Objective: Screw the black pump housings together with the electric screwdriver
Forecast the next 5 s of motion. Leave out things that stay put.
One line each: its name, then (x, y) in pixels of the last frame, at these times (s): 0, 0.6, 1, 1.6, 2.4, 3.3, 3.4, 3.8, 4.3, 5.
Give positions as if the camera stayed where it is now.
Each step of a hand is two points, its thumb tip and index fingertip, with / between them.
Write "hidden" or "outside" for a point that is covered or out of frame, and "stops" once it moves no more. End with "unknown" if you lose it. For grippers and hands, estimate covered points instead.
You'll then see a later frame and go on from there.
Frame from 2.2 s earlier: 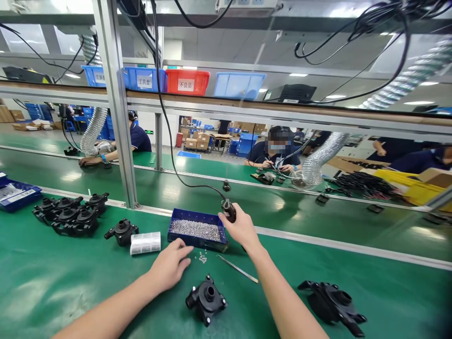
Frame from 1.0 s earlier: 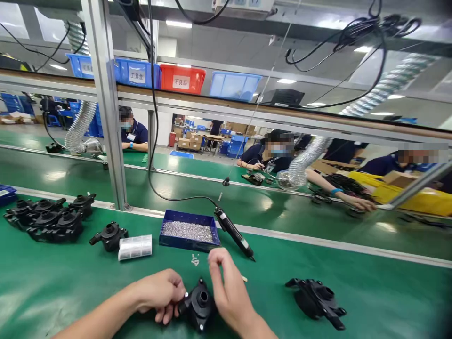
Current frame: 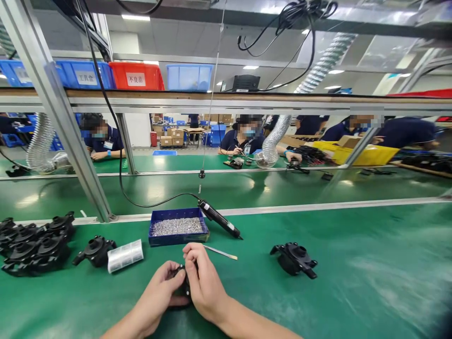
black electric screwdriver: (220, 219) (220, 219) (220, 219) (220, 219) (220, 219) (221, 211) (215, 216) (202, 225) (193, 233) (195, 231)
black pump housing: (182, 283) (170, 243) (181, 248) (177, 247) (168, 247) (192, 292) (194, 295) stops
left hand: (189, 267)/(185, 276) (160, 243)/(162, 241) (168, 251)/(172, 246) (162, 248)/(169, 239) (169, 252)/(161, 243) (197, 279)/(189, 277) (198, 281)/(190, 278) stops
right hand: (191, 260)/(187, 266) (188, 248)/(186, 256) (195, 242)/(187, 251) (188, 251)/(187, 245) (181, 258)/(184, 272) (204, 203)/(212, 200) (196, 213)/(206, 205) (180, 225)/(191, 215) (166, 240)/(178, 232) (171, 230)/(182, 227)

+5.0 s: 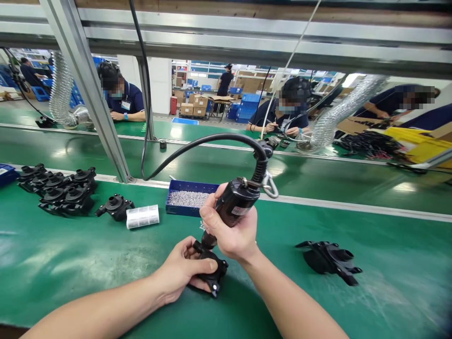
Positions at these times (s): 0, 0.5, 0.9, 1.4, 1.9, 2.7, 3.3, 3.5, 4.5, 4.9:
black electric screwdriver: (229, 211) (251, 217) (223, 224) (227, 228) (225, 225) (233, 210) (219, 215) (217, 217) (300, 190) (306, 191)
black pump housing: (208, 269) (196, 248) (194, 247) (194, 247) (195, 247) (209, 263) (210, 268) (212, 269) (209, 267) (213, 288)
left hand: (219, 262)/(205, 250) (207, 243)/(195, 238) (203, 241)/(194, 235) unknown
right hand: (201, 205)/(213, 203) (217, 211)/(230, 196) (197, 224)/(205, 207) (191, 227)/(203, 217) (190, 221)/(200, 222) (207, 204)/(218, 196) (193, 207)/(203, 209) (196, 208)/(208, 205) (292, 169)/(312, 167) (305, 169)/(323, 170)

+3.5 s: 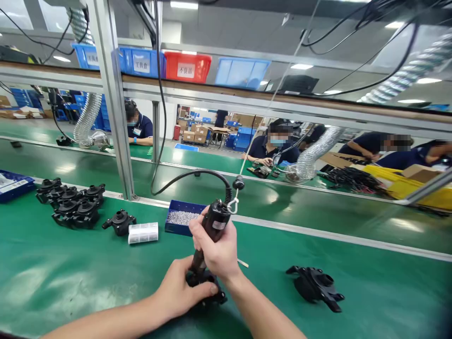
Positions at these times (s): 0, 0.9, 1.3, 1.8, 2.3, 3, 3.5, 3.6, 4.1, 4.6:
black electric screwdriver: (210, 232) (273, 213) (277, 214) (325, 218) (271, 212) (231, 215) (240, 221) stops
black pump housing: (206, 286) (203, 285) (206, 305) (234, 311) (291, 279) stops
black pump housing: (120, 223) (120, 223) (120, 223) (120, 223) (120, 223) (120, 271) (209, 285) (209, 285) (209, 285) (202, 288)
left hand: (219, 290)/(210, 277) (213, 298)/(205, 275) (217, 311)/(209, 288) outside/(245, 290) (248, 313)/(251, 297) (123, 270)/(125, 264) (190, 253)/(196, 245) (191, 255)/(198, 247) (180, 256)/(185, 260) (201, 272)/(194, 277)
right hand: (194, 219)/(204, 218) (259, 194)/(273, 195) (266, 195)/(279, 197) (327, 198)/(346, 198) (260, 200)/(269, 200) (232, 217)/(228, 210) (215, 248)/(203, 240) (214, 249)/(206, 248) (217, 247)/(213, 253) (211, 259)/(206, 266)

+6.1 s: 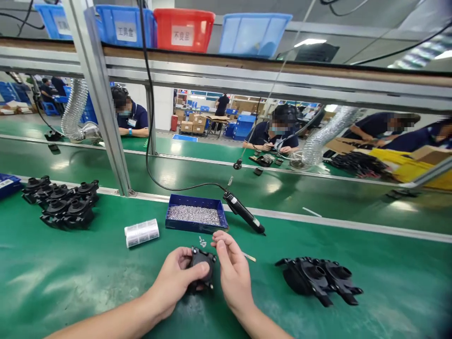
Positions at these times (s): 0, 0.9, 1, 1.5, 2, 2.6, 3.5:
black electric screwdriver: (244, 213) (244, 213) (244, 213) (244, 213) (238, 201) (255, 214) (255, 214)
black pump housing: (201, 270) (198, 240) (198, 240) (197, 241) (191, 252) (182, 229) (187, 232)
left hand: (210, 261)/(200, 256) (193, 240)/(190, 230) (191, 240)/(189, 229) (192, 240)/(189, 230) (195, 239)/(191, 240) (173, 220)/(175, 222) (181, 230)/(178, 221)
right hand: (220, 239)/(214, 239) (212, 247)/(202, 255) (211, 250)/(201, 253) (204, 255)/(203, 258) (233, 201)/(229, 195) (189, 253)/(191, 260) (194, 248)/(191, 244)

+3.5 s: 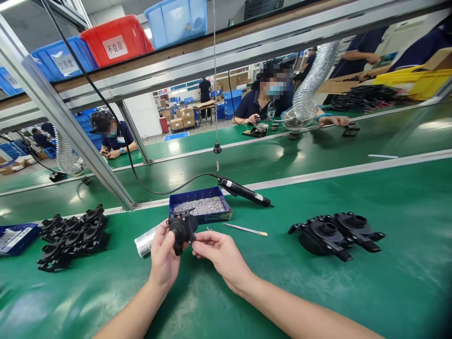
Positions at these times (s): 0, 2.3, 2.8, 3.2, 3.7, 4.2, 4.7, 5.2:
black electric screwdriver: (244, 192) (209, 227) (204, 227) (197, 230) (203, 219) stops
black pump housing: (182, 230) hidden hidden hidden (222, 277) stops
right hand: (190, 243)/(192, 240) (182, 241)/(189, 237) (178, 238)/(187, 232) (173, 237)/(182, 231) (181, 217)/(189, 207) (183, 227)/(191, 217) (185, 217)/(195, 213) (182, 219)/(190, 214)

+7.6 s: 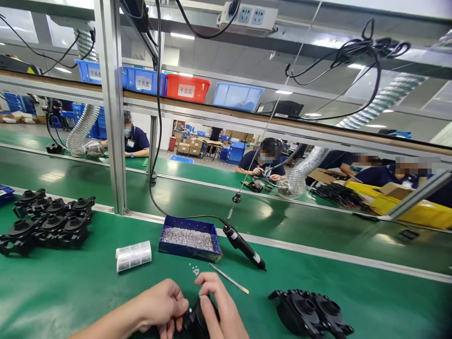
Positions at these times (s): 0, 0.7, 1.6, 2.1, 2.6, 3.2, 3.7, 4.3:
black electric screwdriver: (244, 247) (244, 247) (244, 247) (244, 247) (244, 247) (244, 247) (244, 247) (239, 238)
black pump housing: (196, 322) (195, 318) (187, 255) (190, 258) (193, 258) (184, 254) (183, 255) (190, 302)
left hand: (200, 306)/(181, 320) (204, 305)/(190, 305) (178, 251)/(179, 254) (180, 252)/(187, 254) (183, 255)/(187, 257) (189, 267)/(178, 250) (191, 274)/(180, 250) (202, 301)/(191, 287)
right hand: (208, 293)/(202, 298) (204, 294)/(198, 293) (204, 261)/(199, 274) (208, 266)/(200, 261) (210, 266)/(200, 265) (201, 269)/(192, 276) (197, 273)/(189, 281) (233, 246)/(236, 232)

